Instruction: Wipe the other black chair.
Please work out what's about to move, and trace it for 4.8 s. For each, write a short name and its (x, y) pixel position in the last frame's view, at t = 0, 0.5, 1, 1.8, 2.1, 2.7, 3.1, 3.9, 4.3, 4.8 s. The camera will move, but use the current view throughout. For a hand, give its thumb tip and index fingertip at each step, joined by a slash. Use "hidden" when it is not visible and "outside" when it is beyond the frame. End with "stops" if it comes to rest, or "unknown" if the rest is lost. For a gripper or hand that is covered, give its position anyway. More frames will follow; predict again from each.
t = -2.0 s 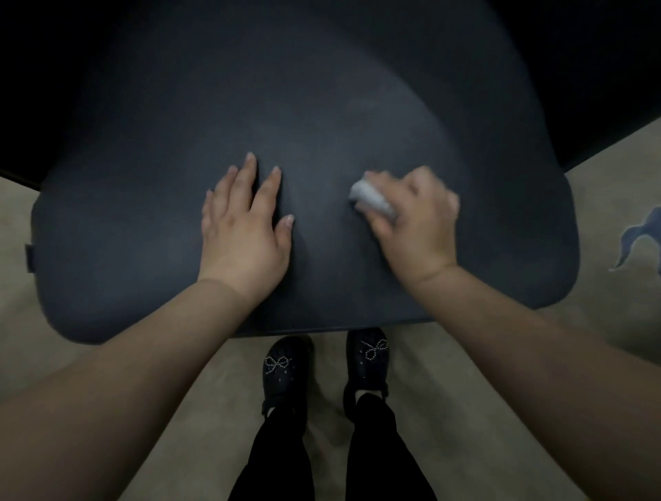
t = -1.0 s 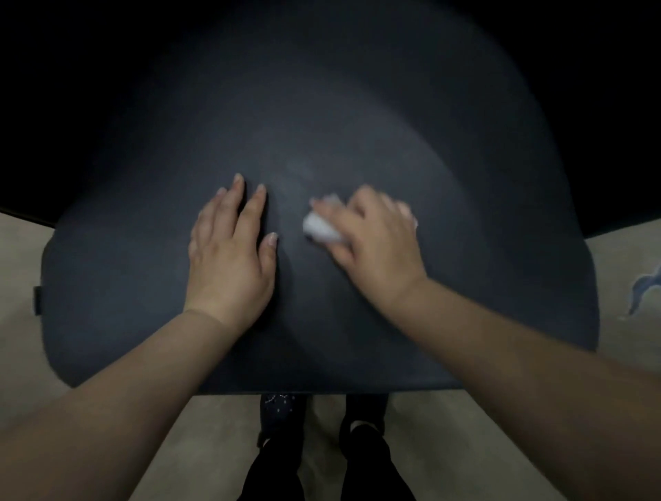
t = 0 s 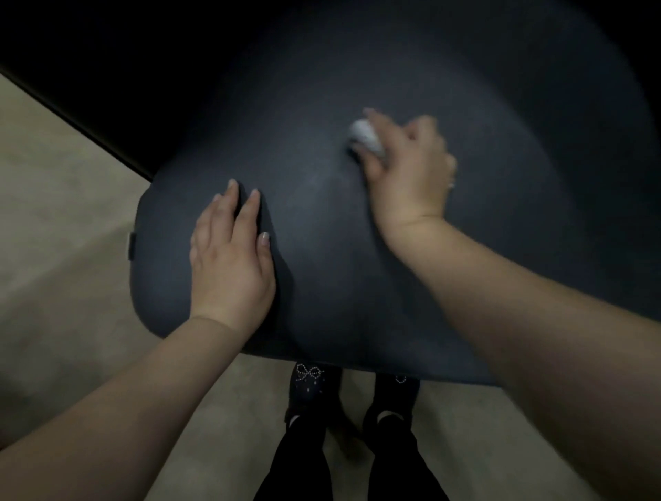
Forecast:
small grey cloth: (366, 136) (508, 239) outside hidden hidden hidden hidden hidden hidden hidden
left hand: (260, 232)/(249, 192) (256, 260)/(249, 218) (85, 240)/(72, 145) unknown
right hand: (362, 144)/(370, 108) (500, 248)/(516, 215) outside unknown

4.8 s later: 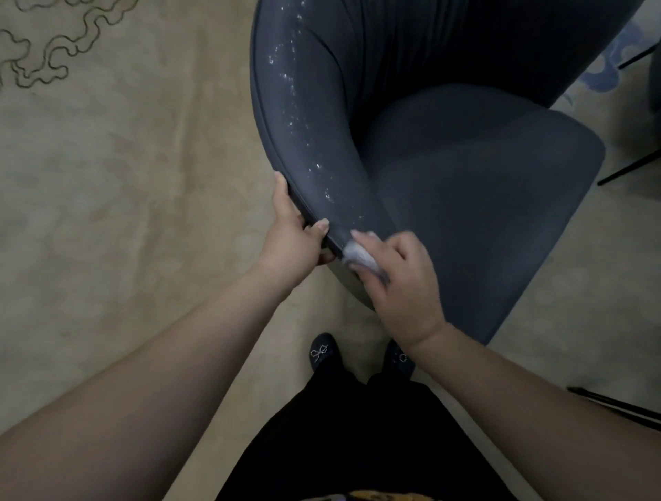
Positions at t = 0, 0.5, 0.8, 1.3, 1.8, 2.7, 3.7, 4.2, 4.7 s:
small grey cloth: (362, 257) (332, 220) (351, 244) (327, 201) (302, 154) (284, 69) outside outside outside
left hand: (322, 221)/(277, 173) (295, 217)/(279, 172) (289, 212)/(277, 168) (264, 172)/(257, 148) (255, 160)/(258, 133) (263, 87)/(251, 41) outside outside (287, 4)/outside
right hand: (355, 261)/(357, 231) (322, 227)/(320, 195) (341, 254)/(337, 218) (321, 212)/(312, 177) (294, 161)/(284, 133) (277, 74)/(278, 38) (287, 0)/outside outside outside

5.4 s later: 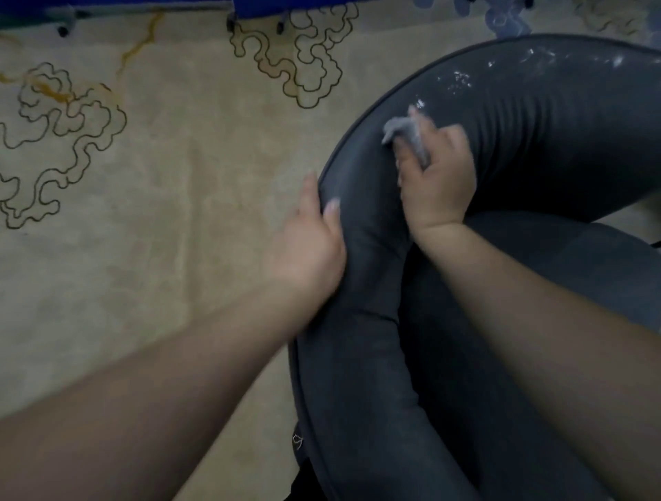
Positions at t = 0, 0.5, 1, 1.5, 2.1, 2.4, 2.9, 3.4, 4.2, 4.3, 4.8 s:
small grey cloth: (407, 135) (416, 209) (415, 215) (426, 183) (434, 146) (454, 77) (466, 61) (483, 49) (520, 42) (519, 44) (529, 30)
left hand: (336, 198)/(308, 168) (345, 135)/(342, 148) (342, 137)/(341, 147) (344, 136)/(341, 150) (389, 80)/(385, 114) (380, 84)/(380, 113) (377, 86)/(381, 110) (403, 88)/(400, 85) (451, 48)/(444, 82) (451, 48)/(445, 80) (452, 50)/(449, 77)
right hand: (397, 140)/(411, 107) (407, 213)/(419, 181) (400, 212)/(420, 191) (418, 174)/(437, 156) (417, 142)/(447, 119) (447, 70)/(462, 54) (459, 51)/(477, 44) (473, 40)/(487, 44) (512, 34)/(524, 41) (514, 32)/(526, 41) (525, 14)/(528, 38)

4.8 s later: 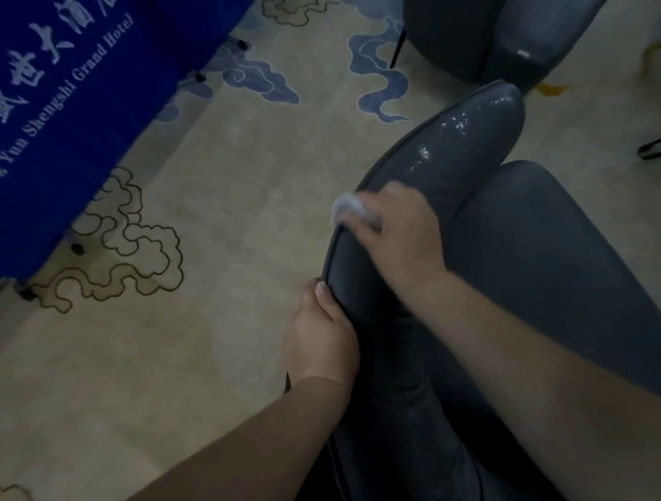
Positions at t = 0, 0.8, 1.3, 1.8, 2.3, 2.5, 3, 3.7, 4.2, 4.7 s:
small grey cloth: (353, 210) (414, 141) (424, 128) (471, 108) (482, 99) (501, 78) (525, 75) (488, 100) (450, 115) (455, 127)
left hand: (317, 283)/(328, 284) (362, 171)/(368, 177) (372, 172)/(370, 166) (385, 142)/(378, 174) (387, 140)/(381, 171) (388, 140)/(382, 172) (387, 141)/(383, 170) stops
right hand: (341, 209)/(354, 207) (403, 139)/(412, 131) (413, 121)/(423, 119) (463, 102)/(460, 101) (471, 93)/(468, 103) (491, 71)/(486, 84) (520, 67)/(510, 96) (480, 94)/(482, 92) (442, 115)/(445, 109) (451, 129)/(456, 116)

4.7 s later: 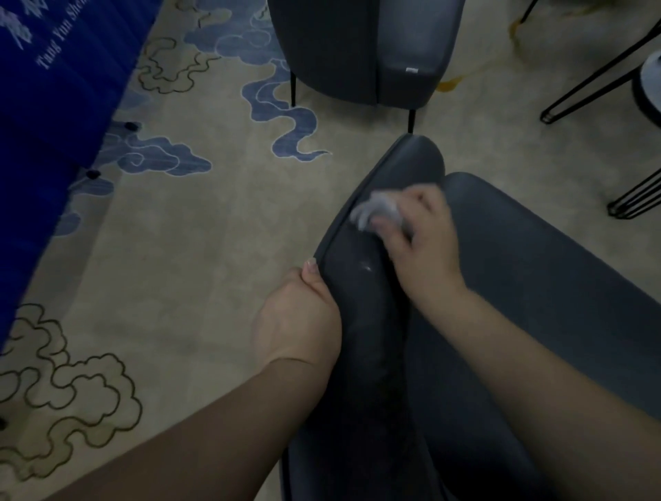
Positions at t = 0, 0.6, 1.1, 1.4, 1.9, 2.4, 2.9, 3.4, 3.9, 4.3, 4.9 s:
small grey cloth: (378, 210) (374, 169) (374, 151) (363, 303) (373, 333) (347, 227) (356, 216) (371, 246) (409, 384) (492, 449) (235, 303)
left hand: (300, 258)/(312, 284) (301, 258)/(311, 280) (301, 258)/(311, 281) (302, 258)/(309, 278) (297, 256)/(304, 274) (296, 258)/(306, 277) (299, 258)/(309, 277) (297, 259)/(306, 274) (313, 262)/(306, 277) (251, 393)/(245, 344) outside/(3, 249)
right hand: (374, 214)/(374, 196) (364, 172)/(368, 167) (366, 153)/(372, 154) (347, 303)/(347, 278) (358, 332)/(357, 306) (331, 224)/(335, 202) (339, 219)/(346, 198) (356, 253)/(358, 242) (390, 389)/(392, 362) (474, 454)/(466, 423) (201, 291)/(237, 283)

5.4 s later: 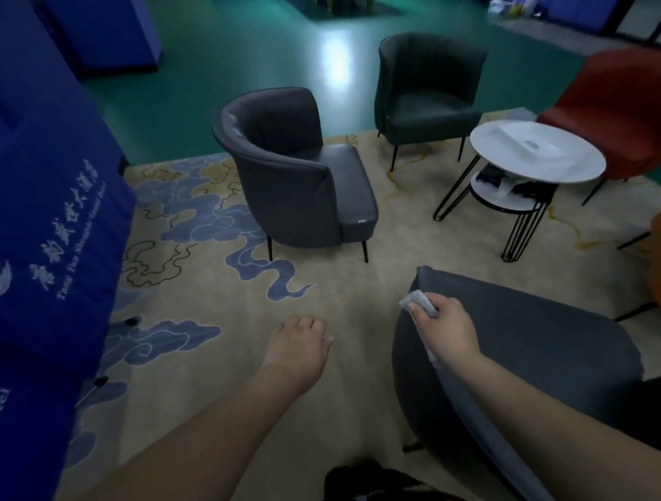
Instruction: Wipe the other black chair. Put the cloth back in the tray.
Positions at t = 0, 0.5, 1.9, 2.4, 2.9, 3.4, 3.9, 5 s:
small grey cloth: (420, 303) (403, 232) (457, 141) (485, 124) (532, 112) (545, 105) (553, 116) (535, 141)
left hand: (331, 333)/(322, 324) (325, 251)/(321, 241) (393, 142)/(396, 139) (422, 123)/(426, 121) (469, 108)/(471, 107) (492, 99)/(495, 100) (513, 106)/(515, 108) (511, 143)/(529, 135)
right hand: (411, 302)/(413, 311) (396, 231)/(396, 242) (452, 137)/(451, 145) (481, 123)/(477, 126) (529, 111)/(525, 113) (543, 103)/(537, 108) (559, 112)/(554, 117) (534, 140)/(545, 143)

